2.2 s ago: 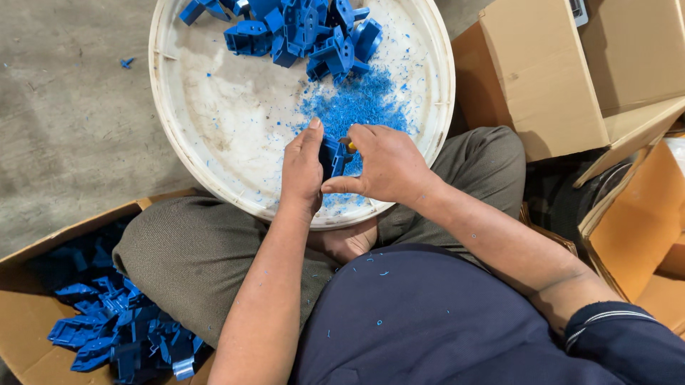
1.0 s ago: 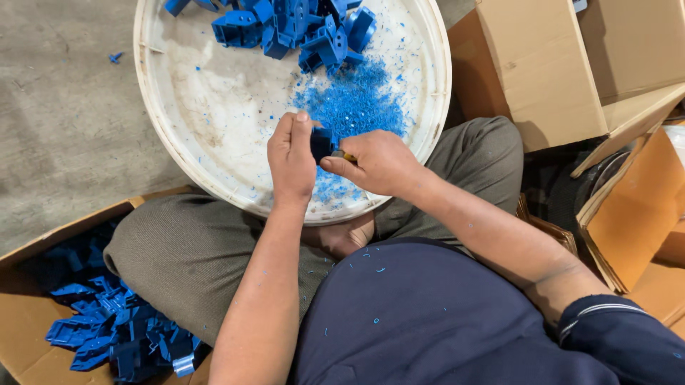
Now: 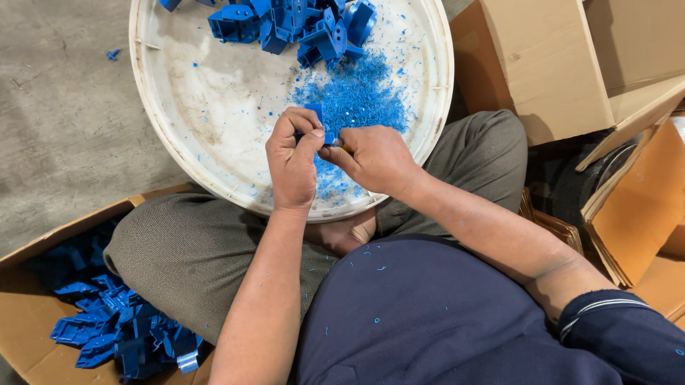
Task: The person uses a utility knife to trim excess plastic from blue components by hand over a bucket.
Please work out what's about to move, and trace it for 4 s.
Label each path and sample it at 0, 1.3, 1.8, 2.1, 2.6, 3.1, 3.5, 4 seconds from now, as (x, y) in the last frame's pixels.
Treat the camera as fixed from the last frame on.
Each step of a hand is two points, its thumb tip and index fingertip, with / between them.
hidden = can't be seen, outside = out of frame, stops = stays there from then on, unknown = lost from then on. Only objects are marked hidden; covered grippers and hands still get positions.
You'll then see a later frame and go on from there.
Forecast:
blue plastic component: (318, 126) (314, 149) (317, 151) (308, 139) (323, 152) stops
yellow utility knife: (340, 144) (357, 143) (332, 146) (341, 124) (346, 142) (344, 148) (344, 156) (343, 154)
left hand: (318, 134)/(312, 140) (298, 106)/(297, 141) (300, 108)/(299, 141) (306, 111)/(310, 121) (318, 112)/(316, 138) (322, 112)/(316, 138) (317, 109)/(313, 137) (318, 108)/(312, 136)
right hand: (320, 154)/(353, 159) (325, 163)/(324, 151) (326, 149)/(325, 147) (348, 131)/(337, 124) (318, 186)/(343, 144) (318, 190)/(346, 150) (317, 184)/(343, 156) (318, 190)/(349, 159)

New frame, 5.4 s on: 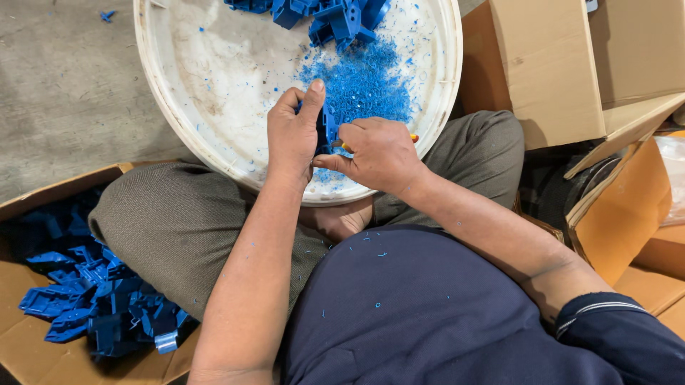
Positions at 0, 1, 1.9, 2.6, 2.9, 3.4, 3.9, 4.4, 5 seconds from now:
blue plastic component: (325, 128) (323, 114) (329, 133) (324, 127) (324, 128) (324, 130) (325, 118) stops
yellow utility knife: (364, 143) (349, 134) (347, 127) (348, 133) (348, 136) (345, 143) (366, 129) (353, 137) (354, 149)
left hand: (318, 83)/(314, 114) (293, 80)/(305, 105) (318, 89)/(314, 113) (309, 85)/(310, 109) (310, 85)/(311, 109) (314, 87)/(312, 111) (305, 91)/(315, 98) (296, 83)/(317, 96) (295, 82)/(312, 104)
right hand: (316, 165)/(353, 152) (326, 140)/(352, 152) (345, 128)/(351, 130) (320, 158)/(345, 134) (320, 159)/(345, 134) (319, 162)/(349, 149) (332, 150)/(358, 132) (326, 157)/(357, 140) (327, 158)/(361, 160)

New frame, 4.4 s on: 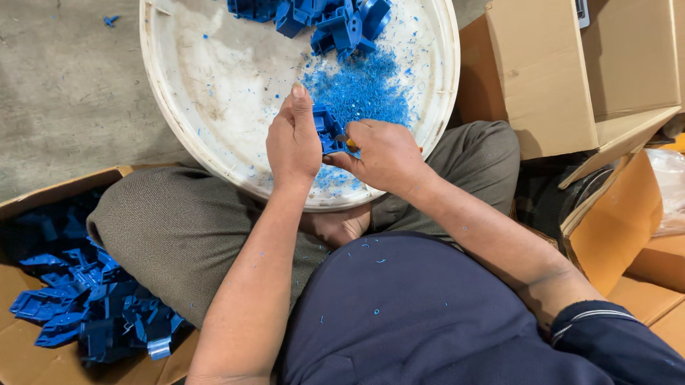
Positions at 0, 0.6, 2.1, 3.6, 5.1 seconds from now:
blue plastic component: (326, 130) (325, 127) (330, 144) (341, 145) (333, 142)
yellow utility knife: (351, 143) (352, 155) (355, 130) (371, 115) (362, 141)
left hand: (297, 90)/(316, 103) (295, 89)/(312, 111) (328, 111)/(325, 115) (337, 108)/(336, 131) (329, 107)/(329, 130)
right hand: (325, 162)/(356, 146) (325, 163)/(359, 166) (326, 180)/(352, 137) (356, 114)/(356, 122) (331, 159)/(363, 150)

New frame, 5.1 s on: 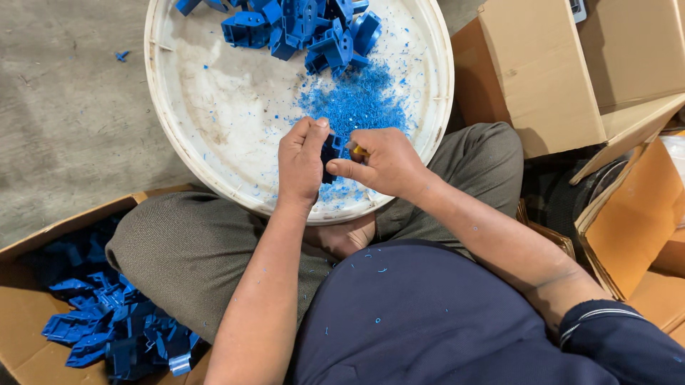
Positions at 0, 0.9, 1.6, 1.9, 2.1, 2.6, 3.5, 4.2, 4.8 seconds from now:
blue plastic component: (331, 155) (333, 151) (333, 148) (332, 144) (324, 143) (323, 136) (324, 150) stops
left hand: (324, 123)/(326, 144) (321, 121)/(320, 145) (316, 117)/(322, 140) (312, 116)/(318, 139) (312, 114)/(314, 140) (318, 137)/(311, 133) (315, 117)/(319, 135) (322, 118)/(320, 141) (321, 117)/(320, 142)
right hand: (329, 172)/(361, 160) (330, 168)/(359, 168) (331, 170)/(359, 151) (328, 165)/(355, 161) (329, 162)/(354, 152) (322, 163)/(355, 157) (326, 180)/(349, 145) (322, 197)/(348, 154) (319, 194)/(350, 157)

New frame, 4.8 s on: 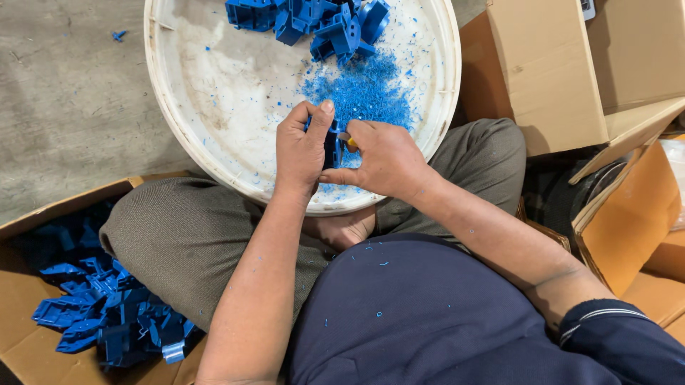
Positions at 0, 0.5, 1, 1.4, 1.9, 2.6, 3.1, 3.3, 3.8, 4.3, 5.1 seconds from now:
blue plastic component: (331, 144) (330, 142) (328, 141) (326, 140) (321, 131) (326, 127) (334, 144) (332, 139) (332, 140) (324, 134) (326, 136)
yellow utility knife: (352, 143) (352, 142) (351, 145) (354, 155) (356, 142) (347, 145) (350, 118) (351, 107) (348, 124) (359, 135) (350, 142)
left hand: (328, 105)/(326, 131) (326, 103)/(324, 130) (324, 103)/(322, 129) (317, 100)/(319, 125) (293, 102)/(305, 114) (298, 99)/(308, 109) (314, 108)/(317, 114) (319, 100)/(322, 116) (323, 96)/(320, 118) (307, 94)/(309, 117) (312, 97)/(314, 117)
right hand: (323, 185)/(356, 148) (324, 181)/(354, 146) (322, 179)/(355, 148) (320, 174)/(350, 158) (328, 160)/(354, 151) (330, 150)/(350, 156) (344, 111)/(351, 114) (351, 103)/(360, 108) (347, 123)/(357, 126) (332, 163)/(348, 133) (327, 165)/(349, 148)

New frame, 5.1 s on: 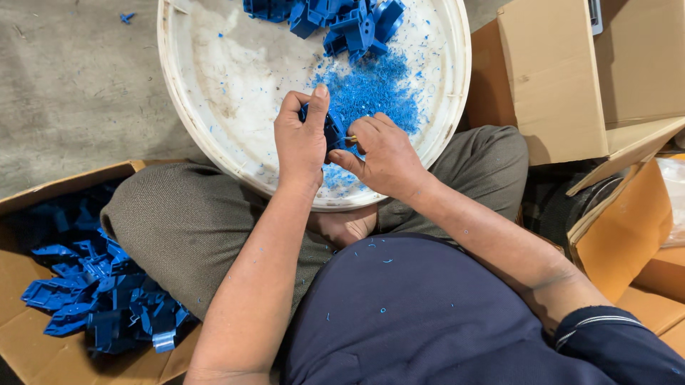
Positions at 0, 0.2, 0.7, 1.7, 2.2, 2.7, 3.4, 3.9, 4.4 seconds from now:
blue plastic component: (332, 130) (333, 131) (327, 132) (332, 140) (343, 126) (320, 125) (336, 146) (328, 145) (328, 145)
yellow utility knife: (355, 138) (353, 140) (361, 139) (361, 151) (366, 128) (390, 159) (360, 160) (367, 154) (368, 149)
left hand: (321, 90)/(321, 111) (323, 89)/(322, 111) (320, 88)/(320, 112) (325, 95)/(320, 119) (330, 118)/(320, 107) (296, 108)/(303, 115) (316, 121)/(313, 133) (304, 122)/(305, 130) (306, 123)/(305, 135)
right hand: (331, 160)/(354, 144) (330, 160)/(356, 146) (329, 166)/(352, 139) (332, 174)/(362, 155) (352, 137)/(359, 138) (385, 139)/(365, 136) (369, 167)/(358, 164) (374, 168)/(358, 155) (379, 165)/(366, 143)

